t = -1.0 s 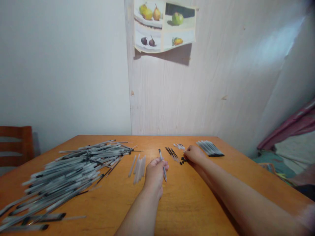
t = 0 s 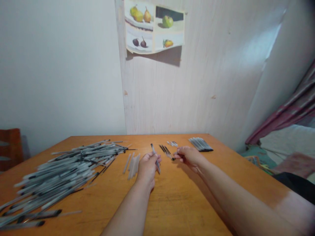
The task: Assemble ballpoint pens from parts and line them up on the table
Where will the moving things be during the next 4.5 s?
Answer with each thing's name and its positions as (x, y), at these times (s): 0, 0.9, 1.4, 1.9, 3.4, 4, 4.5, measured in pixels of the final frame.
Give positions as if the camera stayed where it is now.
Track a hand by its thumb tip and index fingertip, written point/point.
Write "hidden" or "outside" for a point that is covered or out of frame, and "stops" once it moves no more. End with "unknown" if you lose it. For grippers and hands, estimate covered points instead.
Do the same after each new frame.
small pen tip: (174, 155) (166, 166) (166, 167) (169, 165) (170, 164) (171, 165) (171, 168)
left hand: (158, 155)/(158, 154) (153, 149)/(151, 150) (155, 150)/(153, 150) (159, 151)/(158, 153) (162, 151)/(161, 152) (159, 151)/(157, 151) (164, 152)/(161, 150)
right hand: (178, 152)/(176, 154) (167, 168)/(168, 168) (166, 169)/(167, 168) (168, 165)/(169, 166) (171, 165)/(172, 167) (173, 161)/(173, 163) (175, 158)/(178, 161)

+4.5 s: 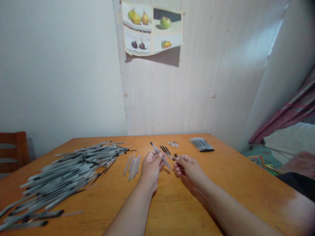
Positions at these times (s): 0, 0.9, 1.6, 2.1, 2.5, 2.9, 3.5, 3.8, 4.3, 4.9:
translucent pen with black end: (160, 156) (169, 153) (168, 160) (170, 156) (181, 144) (208, 133) (207, 140) stops
left hand: (163, 153)/(161, 151) (173, 160)/(173, 156) (167, 163)/(171, 160) (162, 161)/(163, 152) (160, 161)/(160, 155) (162, 164)/(162, 158) stops
right hand: (175, 158)/(178, 162) (177, 155)/(179, 160) (181, 158)/(183, 164) (182, 160)/(184, 163) (190, 150)/(191, 154) (214, 138)/(212, 142) (212, 144)/(211, 147) (210, 144)/(209, 148) (210, 147)/(209, 150) (210, 148)/(208, 151)

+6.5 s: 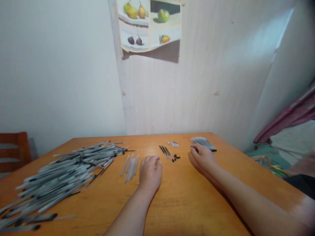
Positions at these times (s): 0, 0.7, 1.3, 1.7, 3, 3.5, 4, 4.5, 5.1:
translucent pen barrel: (136, 165) (135, 164) (134, 167) (157, 164) (160, 159) (153, 158) stops
left hand: (158, 163)/(159, 160) (151, 167)/(147, 163) (148, 168)/(151, 169) (152, 170)/(158, 164) (162, 158)/(163, 161) (155, 158)/(155, 160) stops
right hand: (192, 149)/(191, 150) (183, 157)/(182, 159) (185, 157)/(184, 158) (183, 159)/(181, 158) (173, 161)/(170, 161) (185, 155)/(183, 158) (168, 155)/(169, 156) (167, 157)/(167, 154) (167, 160)/(167, 158)

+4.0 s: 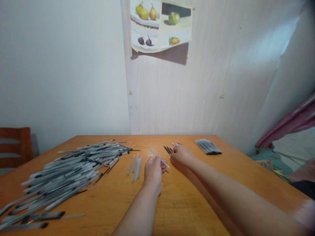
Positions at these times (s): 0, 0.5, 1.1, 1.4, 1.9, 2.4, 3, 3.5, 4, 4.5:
translucent pen barrel: (159, 159) (160, 159) (159, 159) (159, 158) (160, 155) (159, 155) (170, 158) (167, 158) (168, 158) (172, 162)
thin black ink refill: (172, 151) (172, 151) (170, 151) (168, 151) (163, 156) (162, 154) (192, 136) (195, 144) (191, 148) (183, 156)
left hand: (162, 157)/(162, 160) (161, 158)/(162, 161) (162, 157)/(162, 161) (162, 157)/(162, 160) (161, 155)/(163, 155) (160, 154)/(160, 154) (174, 161)/(173, 160) (169, 162)/(169, 160) (168, 162)/(170, 160) (173, 166)/(175, 164)
right hand: (174, 156)/(174, 157) (172, 158)/(172, 155) (172, 161)/(172, 158) (168, 158)/(170, 158) (167, 162)/(171, 164) (172, 160)/(174, 163) (206, 137)/(208, 139) (208, 140)/(212, 141) (206, 142)/(210, 143) (196, 146)/(199, 149)

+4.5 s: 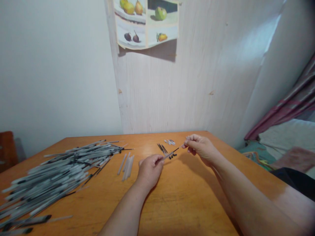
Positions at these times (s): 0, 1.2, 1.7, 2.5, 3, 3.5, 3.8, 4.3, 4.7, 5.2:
translucent pen barrel: (162, 159) (165, 162) (164, 160) (163, 161) (164, 161) (167, 162) stops
thin black ink refill: (173, 152) (166, 159) hidden hidden hidden hidden hidden hidden hidden hidden
small black pen cap: hidden hidden (176, 155) (177, 156) (180, 155) (178, 147) (177, 148) (176, 149) stops
left hand: (163, 162)/(165, 161) (169, 163)/(169, 161) (167, 160)/(167, 159) (167, 160)/(167, 160) (167, 161)/(168, 161) (170, 165)/(171, 164) stops
right hand: (184, 143)/(187, 145) (175, 152)/(169, 147) (181, 148)/(177, 145) (179, 156)/(178, 157) (182, 156)/(182, 156) (180, 148)/(179, 146) (179, 149)/(178, 147) (178, 150)/(177, 149) stops

